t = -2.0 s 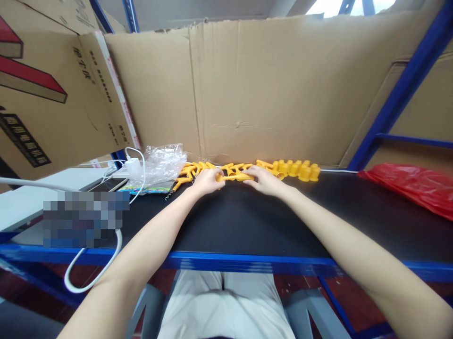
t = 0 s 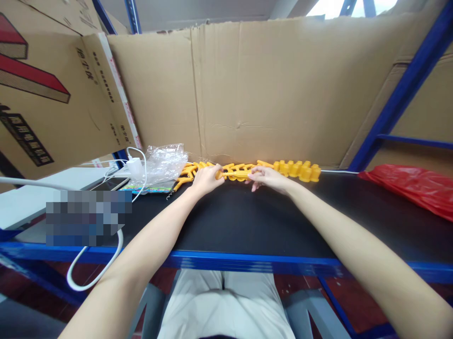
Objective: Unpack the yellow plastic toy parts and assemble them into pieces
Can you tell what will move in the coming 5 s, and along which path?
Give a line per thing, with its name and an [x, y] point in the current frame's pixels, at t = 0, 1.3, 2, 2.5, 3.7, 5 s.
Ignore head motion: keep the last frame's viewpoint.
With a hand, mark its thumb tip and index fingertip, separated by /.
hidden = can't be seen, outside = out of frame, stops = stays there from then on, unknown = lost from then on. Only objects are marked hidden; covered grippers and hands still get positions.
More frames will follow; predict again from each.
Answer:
yellow T-handle corkscrew: [222, 174] [222, 174] [223, 175] [239, 156] [262, 163] hidden
yellow plastic corkscrew sleeve: [243, 174] [242, 174] [243, 175] [262, 158] [277, 166] hidden
left hand: [223, 178]/[222, 172] [222, 178]/[223, 173] [223, 178]/[224, 173] [214, 174]/[216, 165] [218, 188]/[220, 186] [213, 190]/[216, 184]
right hand: [247, 175]/[247, 175] [246, 173]/[247, 176] [247, 175]/[248, 178] [261, 160]/[266, 156] [270, 175]/[268, 165] [286, 177]/[285, 171]

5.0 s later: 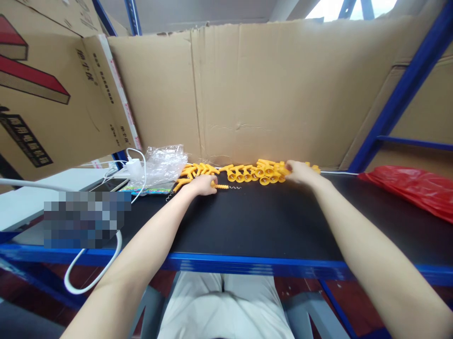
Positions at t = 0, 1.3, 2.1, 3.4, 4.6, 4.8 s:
yellow T-handle corkscrew: [217, 186] [220, 178] [220, 175] stops
yellow plastic corkscrew sleeve: [289, 169] [244, 179] [244, 174] stops
left hand: [213, 191]/[216, 185] [221, 184]/[223, 177] [220, 179]/[222, 173] stops
right hand: [286, 178]/[284, 172] [246, 183]/[239, 176] [246, 178]/[247, 168] [247, 174]/[249, 176] [248, 171]/[248, 177] [247, 170]/[249, 180]

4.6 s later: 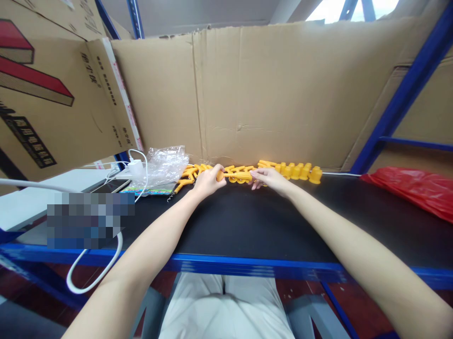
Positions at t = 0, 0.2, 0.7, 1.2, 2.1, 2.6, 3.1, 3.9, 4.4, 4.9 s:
yellow T-handle corkscrew: [222, 175] [222, 175] [223, 175] [251, 155] [252, 165] [252, 166] [252, 166] [252, 166] [252, 166] hidden
yellow plastic corkscrew sleeve: [244, 175] [244, 176] [243, 176] [273, 161] [267, 168] [268, 170] [268, 170] [268, 170] [268, 170] hidden
yellow T-handle corkscrew: hidden hidden hidden hidden hidden [206, 179] [209, 183] [215, 188] [216, 187] [217, 177]
yellow plastic corkscrew sleeve: hidden hidden hidden hidden hidden hidden hidden [296, 170] [296, 169] [251, 176]
left hand: [223, 179]/[223, 172] [222, 180]/[223, 173] [222, 179]/[223, 173] [206, 179]/[206, 172] [209, 183]/[208, 180] [209, 185]/[215, 185] [213, 185]/[214, 187] [210, 188]/[219, 184] [214, 189]/[217, 187] [217, 180]/[219, 175]
right hand: [249, 172]/[249, 178] [248, 171]/[250, 181] [246, 176]/[246, 176] [264, 164]/[269, 157] [256, 174]/[252, 169] [256, 175]/[256, 171] [296, 162]/[293, 156] [291, 173]/[296, 170] [293, 174]/[297, 169] [254, 179]/[248, 173]

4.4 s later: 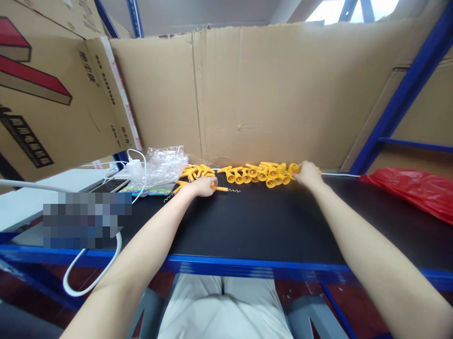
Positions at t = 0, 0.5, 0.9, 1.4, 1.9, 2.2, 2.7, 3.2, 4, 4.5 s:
yellow T-handle corkscrew: [216, 187] [217, 178] [221, 178] [222, 177] [221, 176] stops
yellow plastic corkscrew sleeve: [296, 169] [251, 176] [246, 178] [246, 177] [245, 175] stops
left hand: [213, 190]/[216, 187] [217, 181]/[218, 176] [222, 183]/[223, 175] [223, 181]/[225, 174] [221, 181]/[222, 172] [222, 180]/[222, 172] [222, 181]/[222, 172] [221, 180]/[221, 172] [223, 180]/[223, 172] [224, 179]/[223, 165]
right hand: [293, 175]/[297, 169] [253, 180]/[248, 174] [247, 182]/[241, 175] [247, 181]/[239, 174] [247, 180]/[247, 172] [248, 174]/[247, 171] [247, 175]/[249, 178] [247, 176]/[249, 177] [247, 170]/[251, 182] [248, 175]/[249, 172]

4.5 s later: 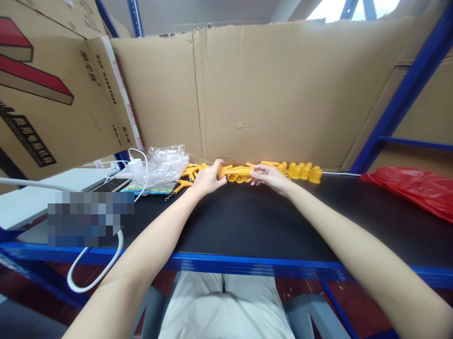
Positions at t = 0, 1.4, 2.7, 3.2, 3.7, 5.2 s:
yellow T-handle corkscrew: [222, 171] [242, 165] hidden hidden hidden hidden
yellow plastic corkscrew sleeve: [244, 171] [258, 167] hidden hidden hidden hidden
yellow T-handle corkscrew: hidden hidden [211, 171] [215, 175] [219, 188] [220, 187]
yellow plastic corkscrew sleeve: hidden hidden hidden [299, 174] [296, 166] [243, 187]
left hand: [225, 177]/[224, 164] [209, 179]/[209, 175] [216, 172]/[216, 172] [223, 177]/[219, 177] [226, 189]/[224, 185] [219, 194]/[222, 188]
right hand: [249, 174]/[249, 171] [248, 171]/[247, 163] [294, 175]/[300, 168] [290, 182]/[298, 178] [295, 173]/[298, 167] [242, 191]/[239, 187]

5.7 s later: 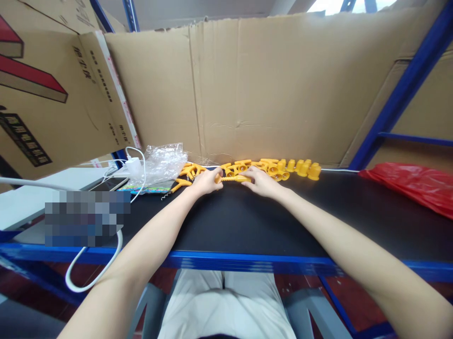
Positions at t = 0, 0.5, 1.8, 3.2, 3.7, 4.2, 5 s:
yellow T-handle corkscrew: [220, 179] [218, 176] [218, 173] [219, 173] [219, 173] [218, 172] [248, 151]
yellow plastic corkscrew sleeve: [243, 179] [243, 176] [241, 172] [240, 173] [241, 173] [240, 173] [262, 154]
left hand: [220, 184]/[222, 177] [219, 181]/[219, 173] [219, 177]/[219, 169] [219, 177]/[219, 169] [220, 176]/[220, 169] [219, 176]/[219, 169] [209, 183]/[207, 180]
right hand: [243, 183]/[237, 176] [245, 182]/[242, 171] [244, 175]/[246, 172] [242, 173]/[244, 177] [244, 168]/[247, 179] [249, 167]/[245, 177] [257, 159]/[260, 150]

